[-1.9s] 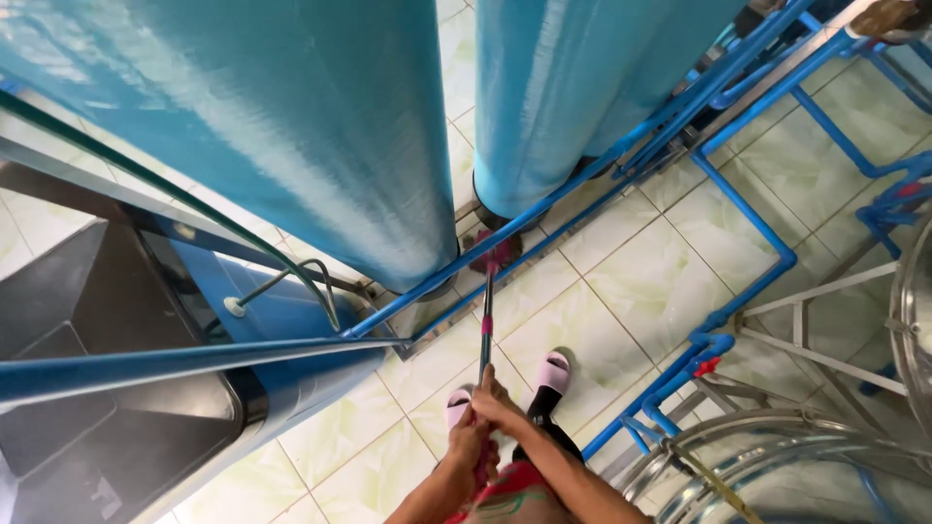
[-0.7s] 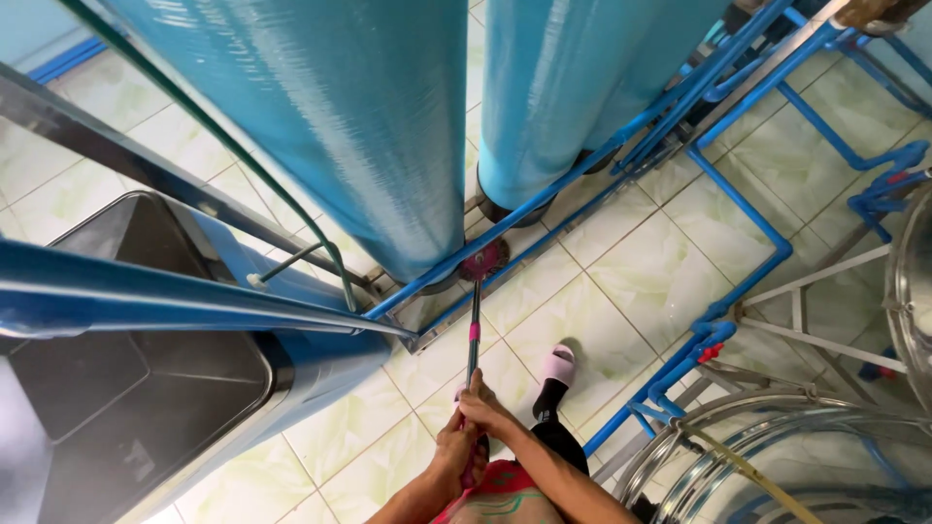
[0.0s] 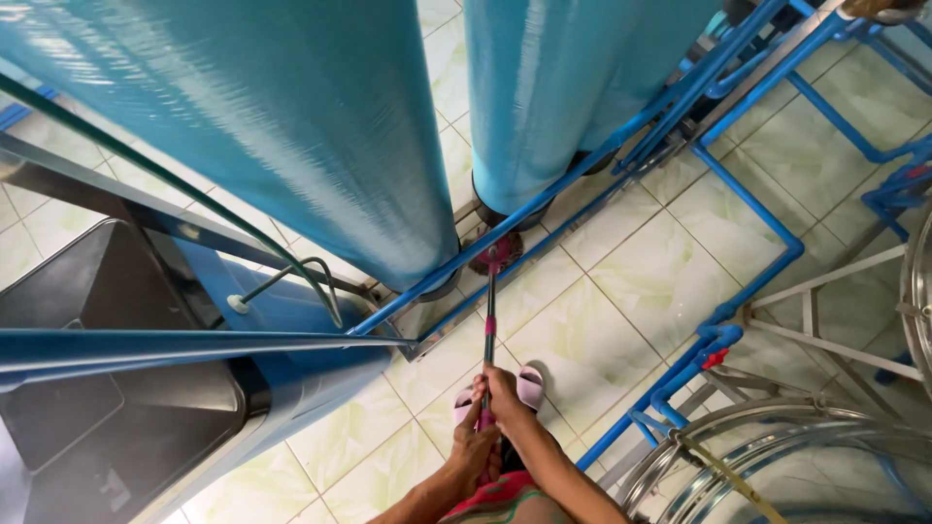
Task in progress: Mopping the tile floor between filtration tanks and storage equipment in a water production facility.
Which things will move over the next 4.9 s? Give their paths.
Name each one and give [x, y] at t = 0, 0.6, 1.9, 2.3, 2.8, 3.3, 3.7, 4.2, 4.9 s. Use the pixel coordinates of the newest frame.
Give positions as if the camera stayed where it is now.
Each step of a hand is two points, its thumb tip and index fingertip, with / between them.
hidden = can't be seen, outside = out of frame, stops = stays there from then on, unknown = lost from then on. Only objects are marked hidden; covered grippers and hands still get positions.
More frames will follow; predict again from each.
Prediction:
pink spin mop with gray handle: [491, 325] [515, 300] [592, 219] [584, 237] [526, 301] [477, 386] [472, 394] [476, 413] [445, 443]
left hand: [495, 429]/[480, 394] [515, 394]/[498, 361] [579, 285]/[582, 269] [559, 300]/[563, 289] [489, 385]/[490, 363] [477, 480]/[481, 468] [498, 496]/[494, 472] [512, 521]/[499, 497] outside
right hand: [485, 360]/[482, 374] [507, 333]/[504, 342] [581, 273]/[572, 283] [566, 297]/[562, 286] [502, 364]/[496, 359] [469, 464]/[464, 452] [484, 471]/[489, 440] [498, 497]/[493, 470] [461, 499]/[472, 459]

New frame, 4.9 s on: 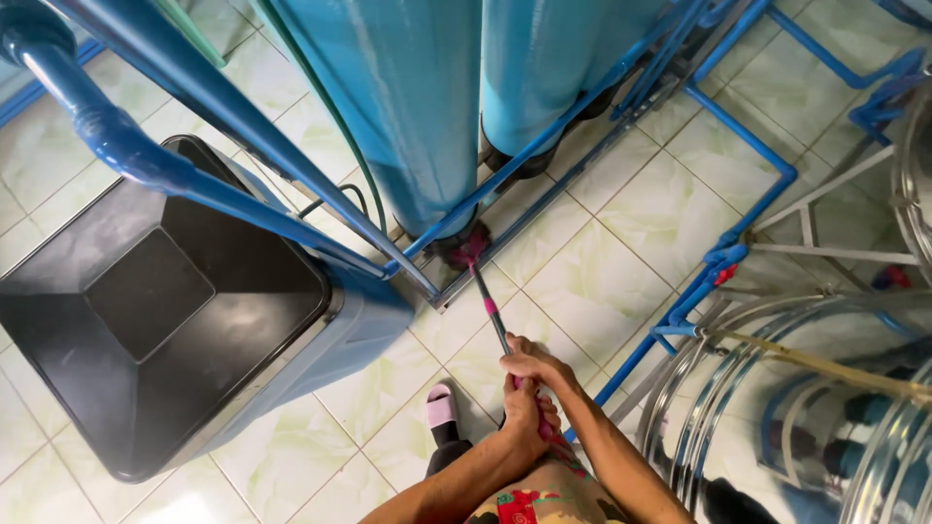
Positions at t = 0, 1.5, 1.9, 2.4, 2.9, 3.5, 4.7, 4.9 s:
pink spin mop with gray handle: [489, 306] [458, 304] [508, 265] [482, 273] [496, 264] [499, 262] [492, 260] [466, 287]
left hand: [526, 375]/[530, 374] [524, 338]/[529, 344] [576, 308]/[577, 308] [529, 318]/[532, 316] [571, 297]/[561, 295] [540, 304]/[543, 305] [534, 306]/[536, 307] [536, 318]/[528, 322]
right hand: [506, 359]/[511, 332] [502, 356]/[495, 346] [540, 297]/[538, 293] [515, 323]/[509, 317] [546, 303]/[535, 294] [528, 303]/[527, 294] [523, 307]/[519, 297] [514, 332]/[504, 321]

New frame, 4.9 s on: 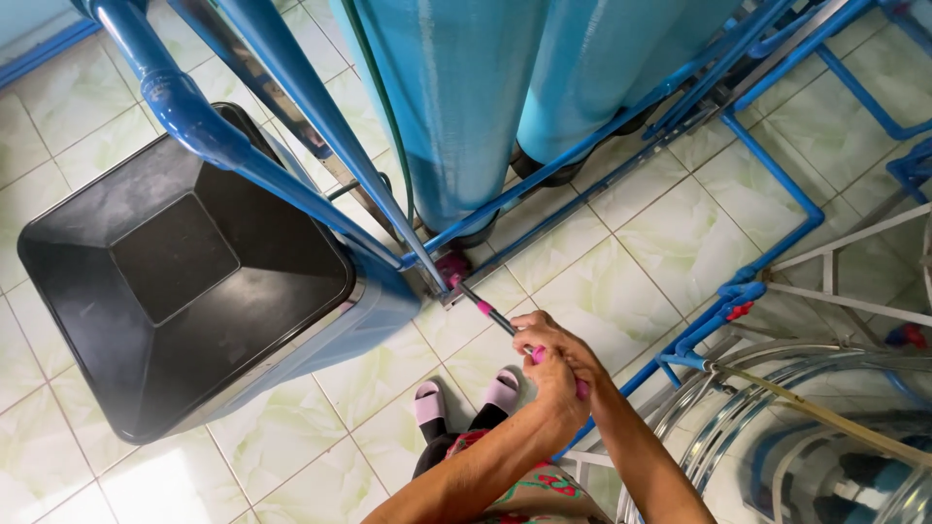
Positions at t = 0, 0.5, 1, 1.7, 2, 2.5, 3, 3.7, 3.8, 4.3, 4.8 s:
pink spin mop with gray handle: [484, 307] [511, 275] [521, 275] [454, 329] [429, 334] [424, 315] [422, 317] [422, 318] [426, 311] [426, 312] [460, 311]
left hand: [550, 347]/[541, 349] [578, 320]/[571, 316] [545, 336]/[546, 338] [504, 396]/[506, 401] [455, 409]/[450, 409] [433, 378]/[429, 385] [409, 386]/[404, 388] [408, 382]/[407, 382] [415, 373]/[412, 372] [395, 383]/[393, 387] [453, 395]/[452, 384]
right hand: [529, 363]/[519, 351] [552, 327]/[546, 315] [532, 322]/[535, 317] [474, 380]/[480, 355] [434, 373]/[437, 375] [419, 337]/[422, 343] [415, 348]/[418, 352] [415, 344]/[417, 347] [415, 343]/[417, 344] [408, 344]/[417, 340] [452, 344]/[456, 346]

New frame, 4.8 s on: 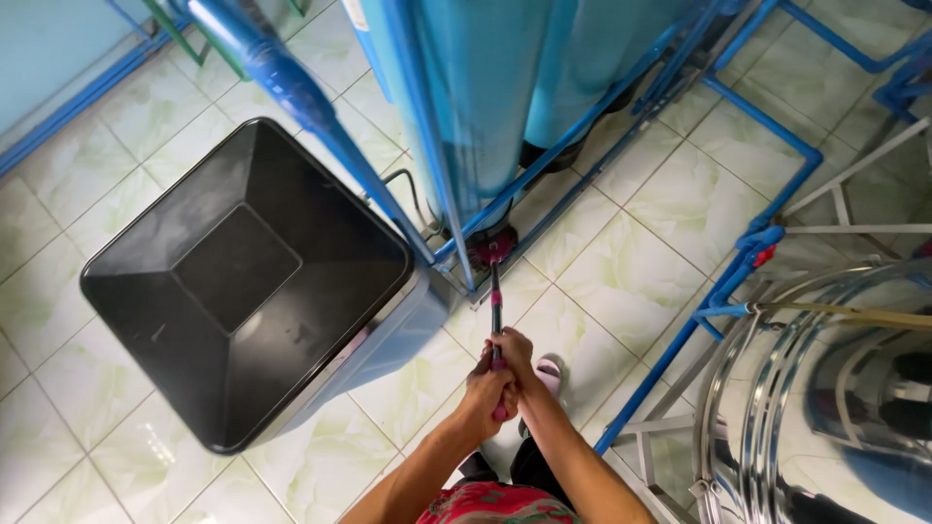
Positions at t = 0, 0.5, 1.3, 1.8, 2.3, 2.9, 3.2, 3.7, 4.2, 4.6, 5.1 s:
pink spin mop with gray handle: [497, 298] [532, 263] [563, 230] [533, 281] [536, 279] [566, 329] [533, 364] [594, 282] [658, 197] [671, 161] [719, 120]
left hand: [511, 376]/[507, 365] [549, 333]/[534, 308] [580, 300]/[560, 279] [539, 391]/[521, 357] [527, 405]/[514, 365] [547, 429]/[539, 401] [507, 477]/[502, 456] [582, 362]/[575, 349] [639, 256]/[637, 254] [647, 216]/[645, 213] [707, 176]/[702, 182]
right hand: [492, 334]/[496, 335] [523, 303]/[533, 294] [556, 274]/[554, 276] [518, 318]/[523, 328] [518, 319]/[521, 329] [546, 360]/[545, 368] [512, 408]/[512, 417] [570, 319]/[570, 323] [658, 261]/[651, 259] [667, 230]/[668, 230] [701, 178]/[688, 181]

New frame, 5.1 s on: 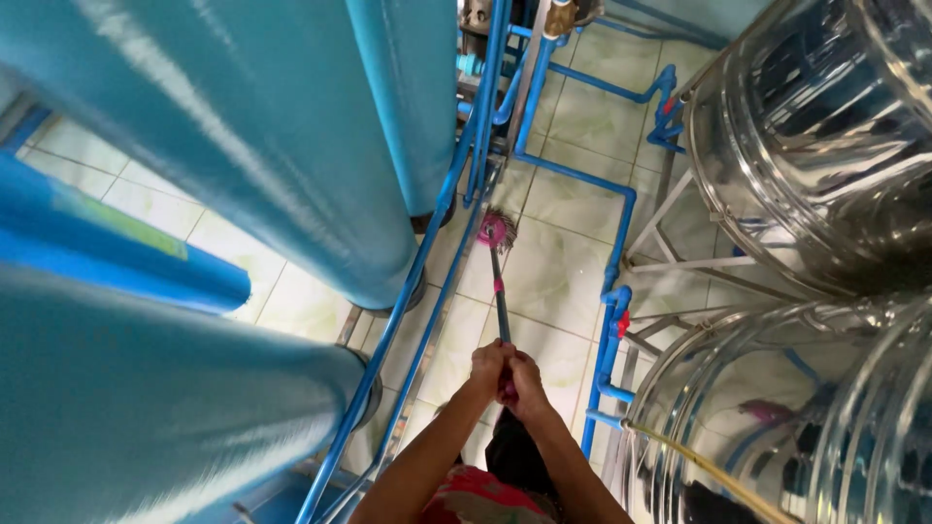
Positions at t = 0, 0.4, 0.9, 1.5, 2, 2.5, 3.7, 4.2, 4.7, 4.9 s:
pink spin mop with gray handle: [498, 287] [512, 234] [513, 223] [497, 265] [505, 233] [536, 140] [528, 79] [530, 49] [553, 92] [562, 110]
left hand: [512, 348]/[512, 349] [522, 289]/[524, 291] [517, 275]/[525, 281] [482, 314]/[484, 320] [508, 296]/[490, 276] [518, 221]/[506, 200] [532, 115]/[546, 118] [533, 92]/[547, 102] [534, 137]/[545, 145] [548, 148]/[554, 141]
right hand: [508, 355]/[500, 354] [516, 291]/[518, 289] [528, 287]/[516, 282] [481, 311]/[479, 324] [488, 289]/[488, 289] [502, 207]/[502, 208] [530, 131]/[528, 138] [532, 102]/[532, 106] [535, 148]/[534, 153] [544, 172]/[550, 174]

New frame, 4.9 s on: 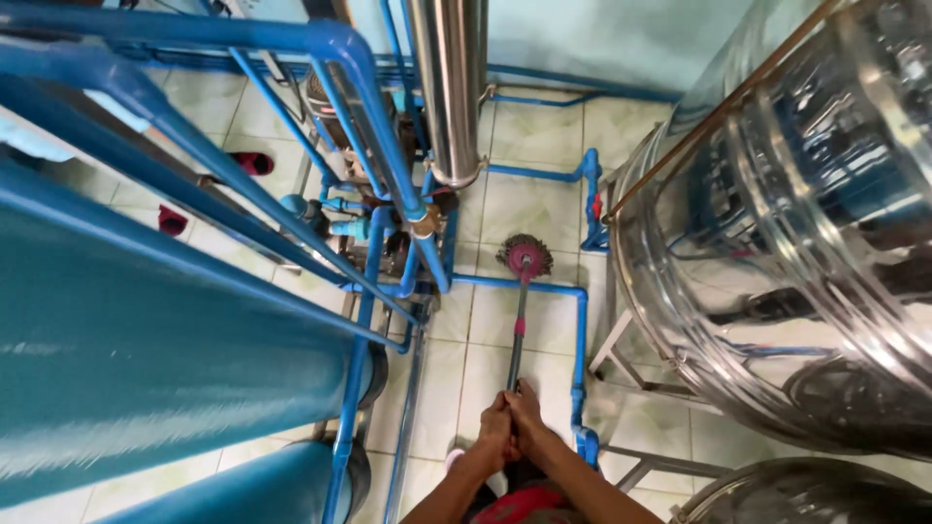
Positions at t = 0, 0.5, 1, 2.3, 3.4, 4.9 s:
pink spin mop with gray handle: [520, 327] [577, 297] [581, 322] [513, 385] [533, 404] [476, 460]
left hand: [504, 398]/[510, 392] [558, 347]/[562, 371] [556, 376]/[563, 379] [488, 466]/[499, 455] [508, 508]/[512, 490] outside
right hand: [506, 393]/[514, 382] [559, 349]/[563, 340] [552, 370]/[561, 355] [483, 450]/[481, 462] [506, 484]/[513, 464] outside/[498, 499]

